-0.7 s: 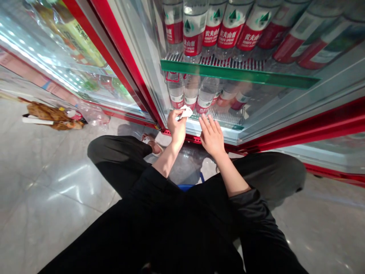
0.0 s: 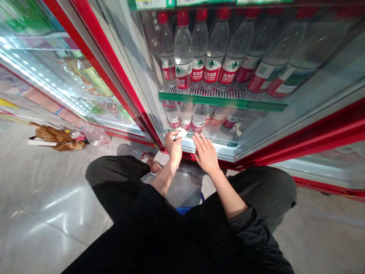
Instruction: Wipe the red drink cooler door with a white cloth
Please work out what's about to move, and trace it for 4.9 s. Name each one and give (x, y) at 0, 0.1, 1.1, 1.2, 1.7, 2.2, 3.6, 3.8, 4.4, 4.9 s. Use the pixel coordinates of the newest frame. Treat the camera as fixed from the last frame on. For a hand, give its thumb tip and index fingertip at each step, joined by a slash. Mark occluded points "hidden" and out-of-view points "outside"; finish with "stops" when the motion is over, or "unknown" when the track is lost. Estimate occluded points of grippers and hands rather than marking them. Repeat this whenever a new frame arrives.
small white cloth: (181, 133) (174, 136) (164, 137) (162, 137) (158, 132) (155, 130) (155, 131) (165, 134) (166, 131) (173, 131)
left hand: (179, 136)/(178, 135) (174, 138)/(173, 137) (163, 138)/(162, 137) (164, 138)/(164, 138) (159, 133)/(158, 133) (155, 130)/(153, 130) (156, 132)/(155, 132) (163, 135)/(162, 134) (164, 133)/(163, 132) (170, 133)/(169, 133)
right hand: (198, 151)/(191, 136) (198, 151)/(192, 135) (182, 148)/(171, 135) (182, 148)/(170, 135) (183, 147)/(171, 133) (177, 146)/(166, 133) (178, 151)/(172, 137) (176, 152)/(170, 138) (183, 152)/(175, 137) (190, 152)/(182, 137)

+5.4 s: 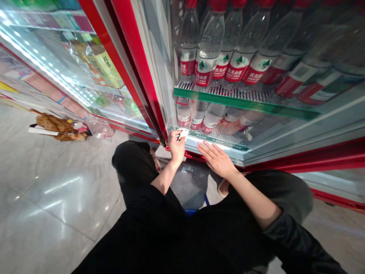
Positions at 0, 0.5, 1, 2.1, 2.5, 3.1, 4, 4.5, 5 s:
small white cloth: (184, 133) (190, 135) (196, 136) (215, 137) (212, 143) (219, 143) (219, 143) (222, 143) (226, 143)
left hand: (182, 134)/(181, 134) (188, 137)/(186, 137) (194, 138)/(193, 138) (209, 138)/(210, 138) (208, 143)/(210, 143) (215, 142)/(217, 143) (216, 144)/(217, 145) (220, 144)/(220, 145) (224, 144)/(225, 145)
right hand: (208, 158)/(195, 147) (215, 156)/(204, 142) (217, 157)/(208, 143) (228, 162)/(219, 148) (244, 161)/(229, 151) (242, 166)/(230, 152) (248, 165)/(239, 150) (254, 167)/(241, 154) (259, 168)/(246, 154)

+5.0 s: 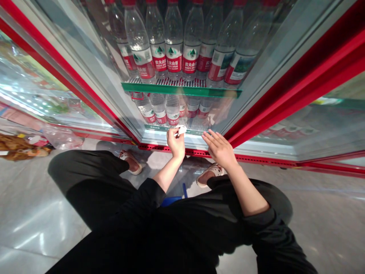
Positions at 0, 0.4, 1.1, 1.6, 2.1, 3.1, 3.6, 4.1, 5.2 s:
small white cloth: (181, 129) (182, 126) (194, 134) (198, 134) (219, 132) (221, 135) (217, 137) (213, 139) (213, 134)
left hand: (181, 131)/(180, 131) (183, 129)/(180, 129) (194, 135)/(192, 135) (197, 134)/(195, 134) (218, 133)/(215, 133) (217, 138)/(220, 136) (214, 140)/(216, 139) (210, 141)/(212, 140) (207, 137)/(208, 136)
right hand: (210, 146)/(199, 136) (212, 145)/(201, 136) (225, 149)/(218, 138) (231, 150)/(225, 136) (234, 149)/(232, 134) (236, 148)/(234, 133) (232, 151)/(230, 137) (231, 151)/(229, 138) (219, 153)/(216, 139)

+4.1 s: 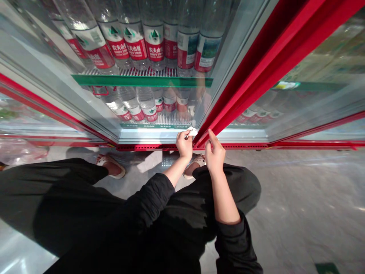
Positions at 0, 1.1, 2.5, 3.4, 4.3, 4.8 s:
small white cloth: (192, 132) (191, 127) (170, 134) (161, 128) (154, 133) (155, 130)
left hand: (190, 134)/(191, 134) (186, 131)/(187, 130) (168, 136)/(168, 134) (158, 132)/(158, 131) (152, 135)/(152, 133) (152, 133)/(152, 131)
right hand: (209, 142)/(206, 130) (198, 146)/(194, 132) (186, 146)/(178, 134) (176, 149)/(168, 136) (173, 148)/(163, 136) (172, 148)/(162, 135)

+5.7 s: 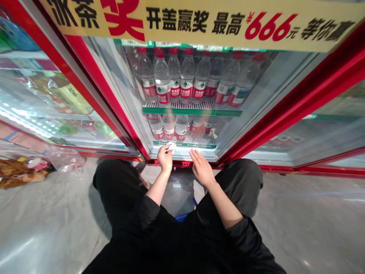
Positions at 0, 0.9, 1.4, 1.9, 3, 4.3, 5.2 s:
small white cloth: (172, 146) (173, 151) (173, 148) (167, 147) (163, 146) (145, 144) (149, 150)
left hand: (171, 147)/(171, 147) (171, 152)/(171, 150) (171, 151)/(172, 149) (164, 150)/(165, 147) (159, 148)/(160, 146) (142, 147)/(141, 146) (147, 151)/(147, 150)
right hand: (196, 165)/(188, 151) (193, 162)/(188, 148) (188, 164)/(181, 150) (182, 162)/(174, 149) (173, 160)/(166, 146) (157, 159)/(147, 146) (162, 163)/(153, 150)

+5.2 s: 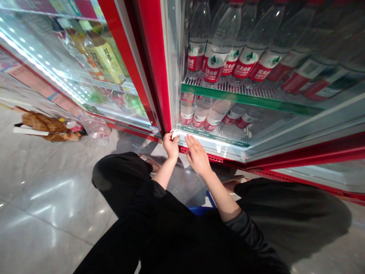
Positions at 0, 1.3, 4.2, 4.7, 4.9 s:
small white cloth: (175, 134) (164, 132) hidden (192, 143) (193, 141)
left hand: (173, 135)/(173, 134) (162, 136)/(163, 131) (170, 136)/(175, 134) (172, 136)/(178, 133) (173, 137)/(179, 134)
right hand: (190, 152)/(183, 136) (165, 130)/(167, 129) unknown

